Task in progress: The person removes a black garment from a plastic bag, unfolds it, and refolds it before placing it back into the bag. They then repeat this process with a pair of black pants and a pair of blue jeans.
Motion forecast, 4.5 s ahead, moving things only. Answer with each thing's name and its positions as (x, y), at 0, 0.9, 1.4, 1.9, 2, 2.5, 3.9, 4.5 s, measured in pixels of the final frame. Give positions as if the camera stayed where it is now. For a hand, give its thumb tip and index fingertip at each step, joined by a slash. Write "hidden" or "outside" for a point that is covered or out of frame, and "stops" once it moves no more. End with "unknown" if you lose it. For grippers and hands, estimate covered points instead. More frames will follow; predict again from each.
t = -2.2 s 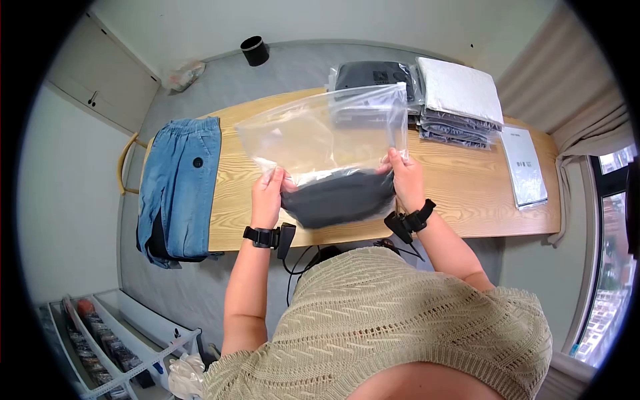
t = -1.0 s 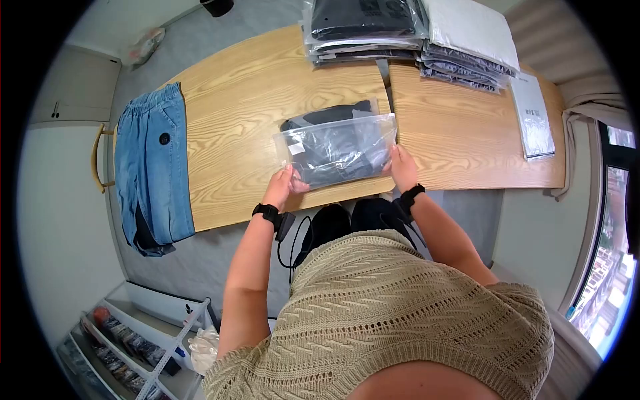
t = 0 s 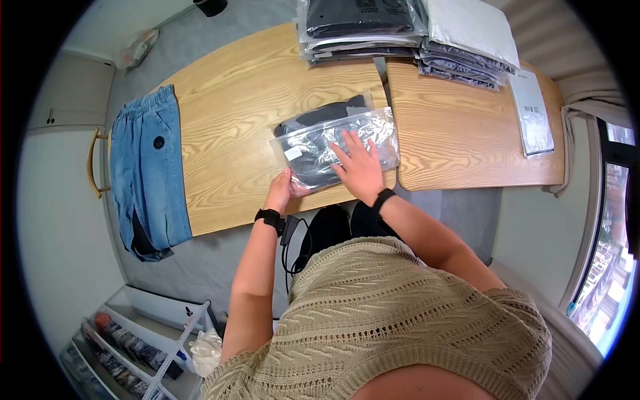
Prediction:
black garment in clear plastic bag: (334, 144) (327, 133) (327, 134) (325, 132) (326, 133) (326, 134) (327, 156) (315, 129)
left hand: (287, 164)/(299, 172) (326, 152)/(322, 125) (326, 152)/(322, 124) (327, 153)/(321, 125) (326, 154)/(321, 126) (326, 154)/(322, 126) (278, 182)/(273, 148) (286, 157)/(279, 149)
right hand: (341, 156)/(338, 137) (337, 142)/(329, 124) (335, 141)/(327, 123) (338, 145)/(330, 125) (337, 145)/(329, 125) (337, 146)/(329, 125) (383, 162)/(381, 125) (360, 135)/(366, 121)

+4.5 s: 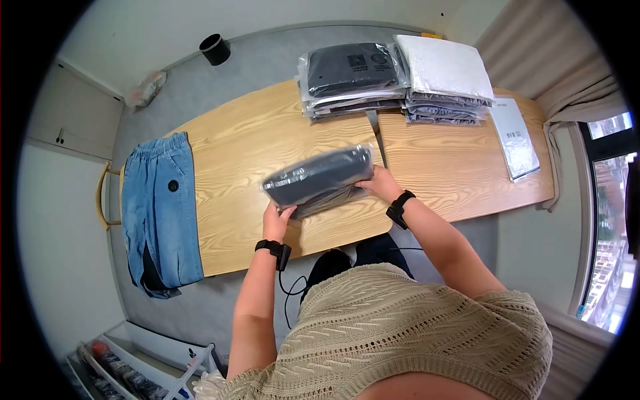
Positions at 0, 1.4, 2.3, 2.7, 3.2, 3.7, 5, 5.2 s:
black garment in clear plastic bag: (319, 179) (324, 184) (328, 196) (329, 199) (349, 99) (360, 50) (332, 64) (332, 64)
right hand: (358, 183)/(363, 169) (335, 198)/(328, 179) (364, 190)/(376, 177) (360, 200)/(363, 188) (394, 117)/(403, 93) (396, 70)/(400, 52) (329, 187)/(327, 182) (306, 198)/(303, 193)

